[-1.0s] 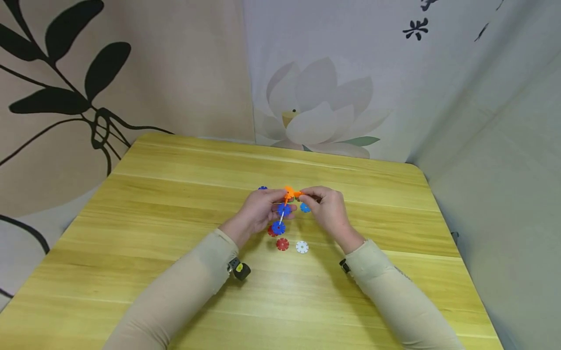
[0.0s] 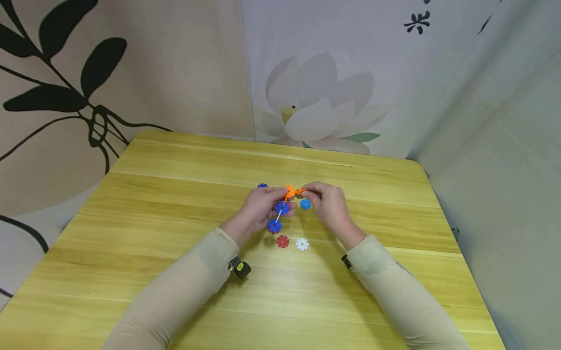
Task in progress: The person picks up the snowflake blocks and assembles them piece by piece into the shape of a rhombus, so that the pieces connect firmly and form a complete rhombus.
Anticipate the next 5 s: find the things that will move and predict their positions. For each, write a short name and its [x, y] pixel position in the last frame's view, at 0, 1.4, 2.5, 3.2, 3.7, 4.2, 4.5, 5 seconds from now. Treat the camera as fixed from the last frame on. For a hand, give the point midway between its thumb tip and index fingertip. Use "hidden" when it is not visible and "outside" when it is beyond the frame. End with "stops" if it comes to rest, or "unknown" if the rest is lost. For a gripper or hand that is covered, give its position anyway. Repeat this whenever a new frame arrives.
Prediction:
multicolored snowflake block chain: [282, 208] [281, 211] [279, 218] stops
orange snowflake block: [299, 192] [299, 193] [297, 198] [296, 200] [288, 196] [289, 197] stops
light blue snowflake block: [306, 204] [306, 204] [306, 204] [306, 203] [306, 203] [305, 202] [302, 193] [302, 197]
left hand: [285, 191] [287, 197] [282, 202] [283, 201] [279, 196] [281, 196] [283, 195] [285, 198]

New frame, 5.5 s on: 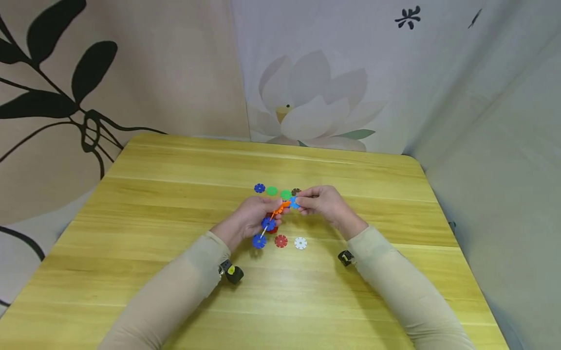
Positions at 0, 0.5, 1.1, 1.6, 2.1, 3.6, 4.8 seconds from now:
light blue snowflake block: [295, 202] [292, 202] [286, 194] [288, 194] [290, 198] [290, 203] [288, 205]
brown snowflake block: [295, 192] [295, 192] [298, 194] [305, 199] [306, 193] [297, 198] [296, 200]
left hand: [279, 203] [278, 202] [273, 194] [276, 193] [278, 195] [283, 200] [281, 202]
right hand: [291, 200] [288, 198] [291, 195] [300, 201] [303, 193] [295, 197] [292, 199]

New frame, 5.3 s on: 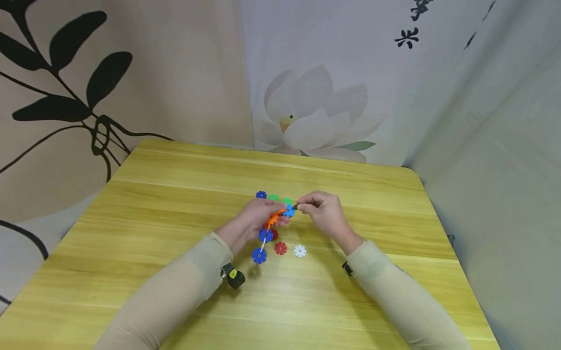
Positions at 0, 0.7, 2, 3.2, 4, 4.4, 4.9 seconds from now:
orange snowflake block: [280, 213] [279, 212] [271, 210] [272, 214] hidden hidden [265, 216]
light blue snowflake block: [289, 211] [287, 211] [279, 207] [282, 212] [280, 215] [278, 218] [273, 211]
brown snowflake block: [295, 206] [293, 206] [285, 199] [289, 204] [286, 209] [282, 207] [278, 204]
dark blue snowflake block: hidden hidden [293, 217] [298, 201] [292, 206] [291, 210] [283, 198]
right hand: [292, 205] [289, 205] [285, 218] [294, 197] [289, 204] [286, 208] [293, 214]

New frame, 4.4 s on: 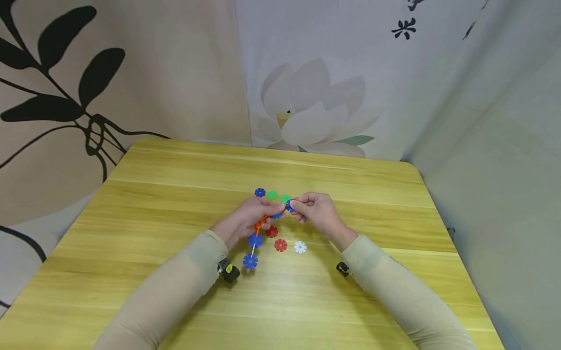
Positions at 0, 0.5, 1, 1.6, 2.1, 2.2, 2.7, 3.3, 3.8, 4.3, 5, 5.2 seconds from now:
multicolored snowflake block chain: [259, 228] [259, 224] [261, 222] [267, 221] [271, 219] [270, 219] [273, 221] [279, 227] [283, 230] [285, 228] [265, 220] [265, 221]
orange snowflake block: hidden [264, 212] [265, 210] [271, 210] hidden hidden hidden [280, 217] [284, 220] [284, 219] [263, 211] [263, 213]
light blue snowflake block: [277, 215] [272, 208] [273, 205] [278, 203] [278, 200] [278, 200] [280, 202] [281, 207] [284, 211] [283, 209] [261, 203] [262, 204]
brown snowflake block: [282, 203] [277, 201] [277, 197] [281, 195] hidden hidden hidden [282, 198] [285, 203] [283, 201] [261, 194] [262, 195]
dark blue snowflake block: [290, 206] [282, 194] [282, 190] [284, 188] [285, 184] [284, 184] [285, 185] [284, 189] [285, 194] [283, 193] [261, 188] [262, 189]
white snowflake block: [300, 247] [300, 247] [298, 247] [302, 247] [298, 201] [295, 198] [289, 194] [288, 196] [290, 200] [288, 194] [267, 191] [267, 192]
left hand: [280, 209] [274, 197] [273, 193] [276, 191] [278, 187] [278, 187] [279, 188] [278, 190] [280, 194] [277, 192] [258, 188] [258, 189]
right hand: [286, 205] [293, 210] [292, 242] [297, 249] [293, 204] [291, 202] [285, 199] [284, 200] [285, 203] [282, 196] [278, 198] [281, 203]

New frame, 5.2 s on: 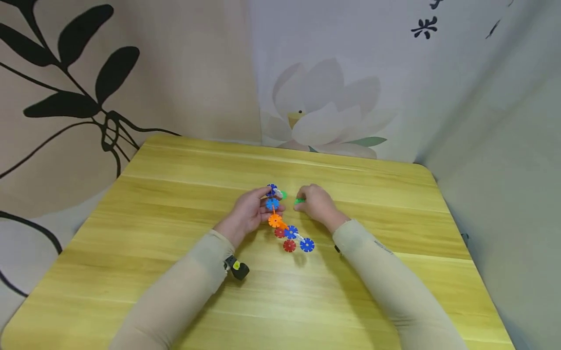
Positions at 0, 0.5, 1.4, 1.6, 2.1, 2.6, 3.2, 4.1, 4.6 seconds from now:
multicolored snowflake block chain: [275, 222] [282, 221] [290, 224] [292, 225] [295, 227] [295, 227] [295, 227] [301, 231] [295, 228]
orange snowflake block: [273, 213] [280, 212] [288, 214] [290, 216] [292, 218] [293, 218] [293, 218] [298, 222] [292, 220]
light blue snowflake block: [273, 204] [279, 204] [286, 205] [288, 208] [289, 209] [289, 209] [289, 209] [293, 213] [288, 211]
brown snowflake block: [273, 195] [278, 196] [285, 197] [286, 199] [287, 200] [287, 201] [287, 201] [291, 206] [286, 202]
dark blue snowflake block: [273, 189] [278, 188] [284, 189] [284, 190] stops
white snowflake block: [278, 193] [284, 192] [291, 193] [291, 194] [291, 196] [293, 195] [292, 195] [295, 200] [290, 197]
left hand: [269, 189] [276, 189] [281, 191] [284, 191] [285, 193] [283, 192] [285, 193] [290, 198] [283, 196]

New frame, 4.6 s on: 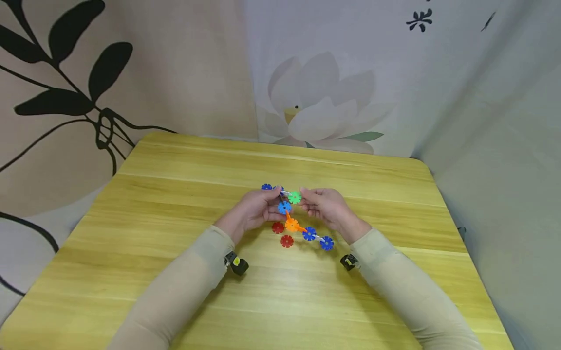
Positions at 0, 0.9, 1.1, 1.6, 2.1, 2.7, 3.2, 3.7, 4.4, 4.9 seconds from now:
multicolored snowflake block chain: [292, 225] [275, 222] [277, 224] [277, 224] [272, 221] [283, 220] [288, 220] [288, 222] [289, 220] [277, 215]
orange snowflake block: [288, 216] [272, 213] [274, 214] [273, 214] [268, 212] [279, 211] [283, 211] [285, 213] [284, 210] [272, 205]
light blue snowflake block: [284, 207] [268, 204] [270, 206] [270, 205] [264, 204] [274, 204] [278, 203] [279, 205] [279, 203] [267, 199]
brown snowflake block: [282, 198] [267, 197] [269, 197] [269, 197] [263, 196] [273, 196] [277, 196] [277, 198] [277, 195] [265, 191]
dark blue snowflake block: [280, 191] [267, 189] hidden hidden hidden [275, 188] [279, 188] hidden hidden hidden
white snowflake block: [286, 193] [271, 191] [272, 192] [273, 193] [267, 191] [277, 191] [281, 190] [282, 192] [281, 189] [271, 185]
green snowflake block: [295, 197] [279, 194] [279, 196] [280, 195] [274, 194] [284, 194] [288, 192] [289, 195] [287, 192] [278, 189]
left hand: [279, 192] [263, 189] [266, 189] [267, 191] [261, 188] [273, 187] [276, 186] [278, 189] [276, 188] [266, 184]
right hand: [294, 193] [280, 193] [277, 195] [280, 192] [278, 197] [297, 199] [294, 200] [294, 201] [291, 198] [285, 215]

